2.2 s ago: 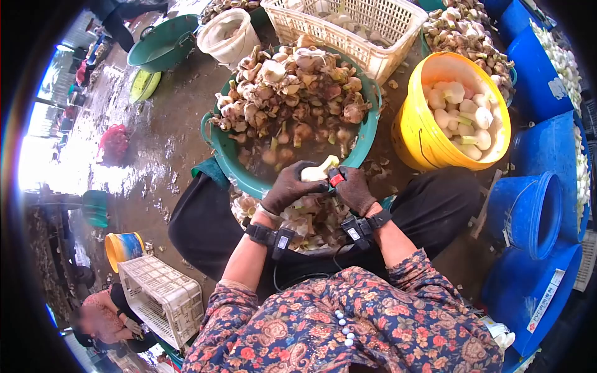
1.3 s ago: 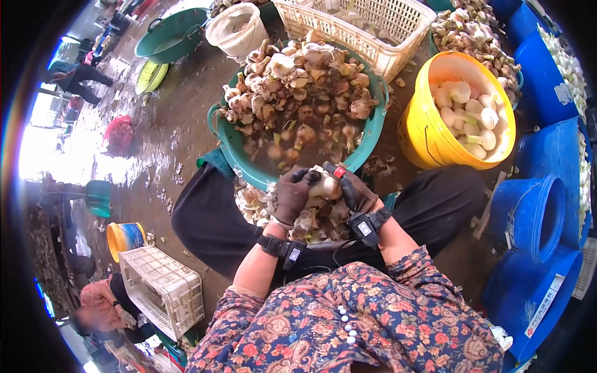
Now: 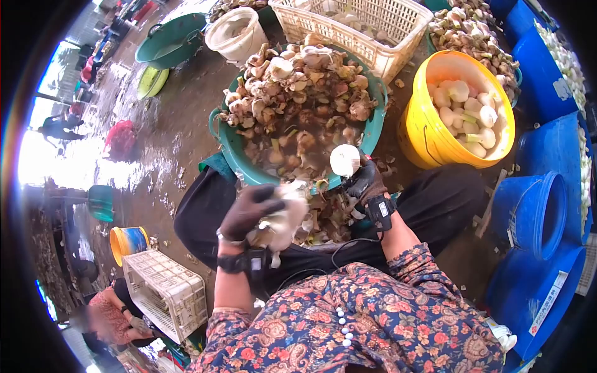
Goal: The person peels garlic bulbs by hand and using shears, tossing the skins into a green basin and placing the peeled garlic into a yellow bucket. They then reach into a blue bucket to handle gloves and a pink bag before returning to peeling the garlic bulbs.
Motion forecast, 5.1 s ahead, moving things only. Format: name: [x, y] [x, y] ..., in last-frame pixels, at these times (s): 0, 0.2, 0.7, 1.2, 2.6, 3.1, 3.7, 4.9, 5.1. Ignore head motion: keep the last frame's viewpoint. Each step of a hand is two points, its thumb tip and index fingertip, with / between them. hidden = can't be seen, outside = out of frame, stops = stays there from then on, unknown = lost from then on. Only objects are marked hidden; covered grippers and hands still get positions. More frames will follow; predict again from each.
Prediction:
small knife with red band: [365, 159] [362, 158] [360, 163] [354, 156] [335, 173] [329, 176] [338, 172] [336, 173] [360, 157]
garlic bulb: [345, 160] [340, 163] [338, 164] [465, 104] hidden hidden hidden hidden hidden
garlic bulb: hidden hidden hidden hidden [302, 179] [308, 179] [320, 174] [312, 175] [341, 160]
left hand: [279, 198]/[282, 195] [321, 184]/[309, 183] [302, 210]/[300, 215] [308, 170]/[301, 160] [314, 190]/[298, 170] [318, 189]/[305, 172] [324, 185]/[324, 175] [296, 181]/[301, 176] [313, 228]/[314, 218]
right hand: [362, 149]/[347, 149] [360, 150]/[344, 151] [355, 157]/[336, 157] [351, 143]/[335, 154] [329, 168]/[334, 166] [323, 169]/[325, 175] [330, 161]/[319, 177] [327, 168]/[326, 161] [357, 149]/[346, 149]

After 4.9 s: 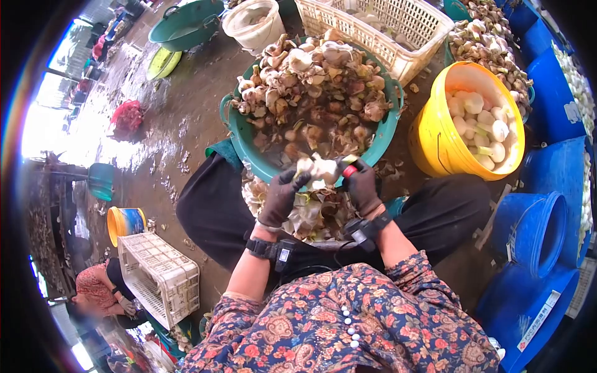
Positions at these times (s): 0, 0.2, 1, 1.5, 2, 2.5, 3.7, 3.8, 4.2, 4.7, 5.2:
small knife with red band: [348, 171] [372, 158] [359, 166] [367, 147] [344, 174] [353, 164] [351, 166] [364, 162] [381, 150] [355, 160] [340, 170]
garlic bulb: [324, 171] [353, 159] [343, 167] hidden hidden hidden hidden hidden hidden hidden hidden
garlic bulb: hidden hidden hidden [310, 161] [325, 169] [337, 176] [323, 163] [337, 158] [350, 155] hidden hidden
garlic bulb: hidden hidden hidden hidden hidden hidden hidden hidden hidden [313, 158] [326, 168]
left hand: [308, 175]/[313, 171] [320, 224]/[321, 214] [297, 190]/[293, 175] [317, 164]/[314, 157] [336, 186]/[328, 167] [329, 182]/[318, 156] [302, 186]/[301, 169] [295, 197]/[297, 191] [285, 200]/[276, 190] [312, 165]/[313, 153] [335, 183]/[332, 165]
right hand: [339, 165]/[338, 158] [370, 149]/[359, 148] [357, 159]/[342, 161] [356, 138]/[355, 142] [337, 164]/[341, 169] [327, 174]/[323, 176] [345, 155]/[340, 161] [357, 152]/[351, 161] [375, 140]/[368, 151] [348, 150]/[347, 161] [337, 162]/[341, 166]

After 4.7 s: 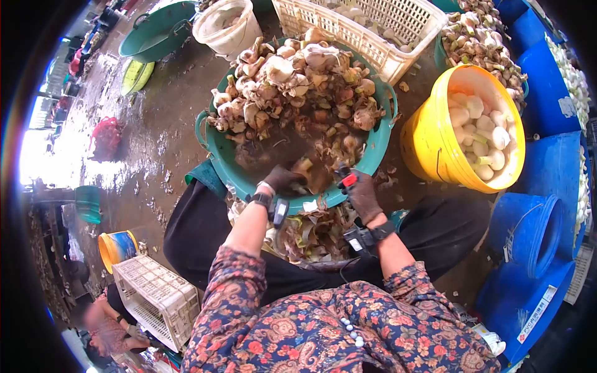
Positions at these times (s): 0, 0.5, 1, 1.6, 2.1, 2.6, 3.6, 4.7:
small knife with red band: [348, 180] [333, 194] [342, 190] [343, 215] [348, 186] [367, 179] [343, 185] [337, 216]
garlic bulb: [300, 173] [318, 195] [330, 203] [317, 201] [318, 196] [343, 172] hidden hidden
garlic bulb: hidden hidden hidden hidden hidden hidden [323, 182] [318, 200]
left hand: [300, 181]/[300, 166] [329, 212]/[324, 190] [329, 213]/[313, 180] [309, 208]/[305, 191] [284, 194]/[294, 192] [293, 242]/[280, 232] [329, 192]/[322, 173] [305, 197]/[313, 192]
right hand: [340, 171]/[339, 181] [329, 187]/[334, 190] [341, 179]/[322, 194] [324, 219]/[317, 187] [342, 175]/[337, 181] [360, 171]/[352, 179] [336, 174]/[332, 183] [325, 214]/[316, 191]

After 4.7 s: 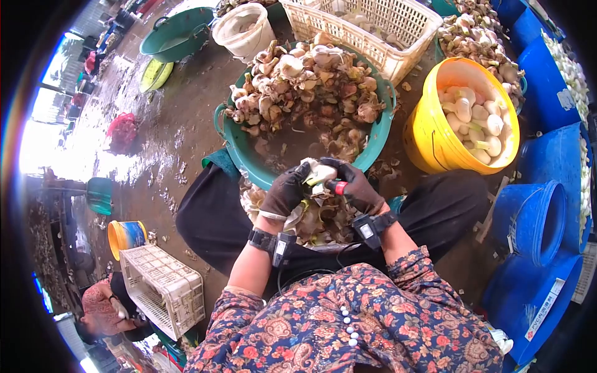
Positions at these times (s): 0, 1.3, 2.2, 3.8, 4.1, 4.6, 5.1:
small knife with red band: [339, 187] [370, 161] [347, 159] [351, 189] [340, 186] [345, 177] [367, 166]
garlic bulb: [322, 173] [353, 165] hidden hidden hidden hidden hidden
garlic bulb: hidden hidden [331, 163] [324, 180] [322, 172] [324, 178] [344, 169]
left hand: [311, 170]/[318, 169] [302, 213]/[300, 203] [342, 178]/[334, 152] [321, 185]/[323, 174] [311, 180]/[315, 168] [312, 185]/[317, 179] [308, 202]/[297, 195]
right hand: [328, 183]/[321, 165] [367, 153]/[356, 158] [343, 152]/[349, 162] [336, 187]/[329, 168] [333, 181]/[329, 172] [335, 172]/[334, 168] [359, 158]/[350, 166]

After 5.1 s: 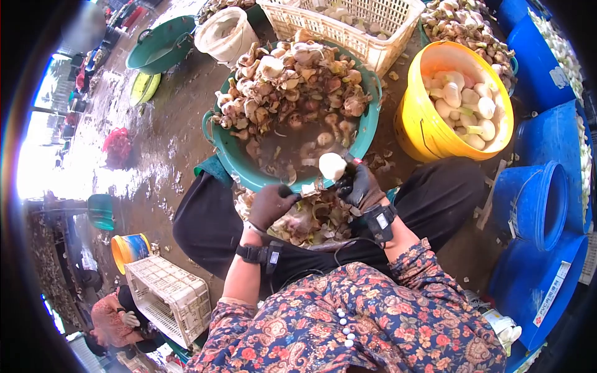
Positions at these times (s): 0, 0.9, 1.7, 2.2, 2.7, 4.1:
small knife with red band: [355, 161] [338, 160] [337, 169] [330, 180] [317, 198] [306, 163]
garlic bulb: hidden [323, 167] [326, 179] [315, 184] [304, 177] hidden
left hand: [299, 202]/[287, 196] [327, 177]/[324, 146] [321, 183]/[310, 158] [311, 185]/[313, 181] [298, 185]/[295, 171] [289, 182]/[278, 181]
right hand: [346, 153]/[338, 162] [333, 153]/[341, 163] [326, 169]/[324, 180] [316, 179]/[314, 177] [312, 190]/[306, 170] [307, 162]/[306, 156]

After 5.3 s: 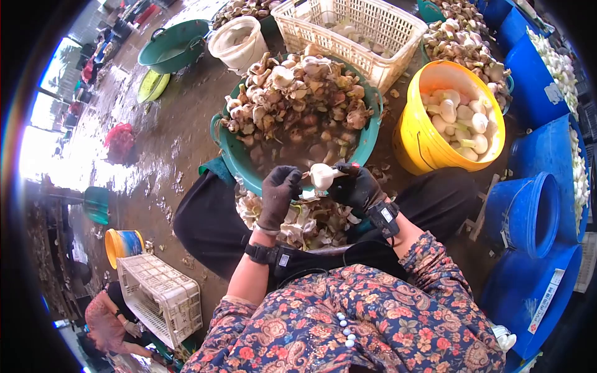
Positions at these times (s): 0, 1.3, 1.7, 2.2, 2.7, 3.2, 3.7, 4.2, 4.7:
small knife with red band: [354, 166] [352, 167] [357, 156] [399, 94] [339, 167] [332, 178] [331, 175] [323, 193] [354, 155]
garlic bulb: [322, 175] [318, 173] [328, 160] [347, 42] hidden hidden hidden hidden hidden
garlic bulb: hidden hidden hidden hidden [311, 165] [312, 177] [312, 178] [312, 175] [339, 165]
left hand: [302, 175]/[303, 172] [307, 196]/[298, 200] [309, 150]/[311, 150] [305, 137]/[299, 124] [316, 172]/[315, 158] [319, 191]/[314, 167] [319, 189]/[312, 164] [305, 185]/[304, 175] [273, 199]/[274, 189]
right hand: [335, 182]/[329, 170] [342, 168]/[333, 162] [347, 158]/[340, 154] [390, 85]/[370, 84] [334, 165]/[339, 170] [325, 171]/[325, 177] [323, 170]/[321, 178] [316, 189]/[312, 167] [349, 150]/[338, 154]

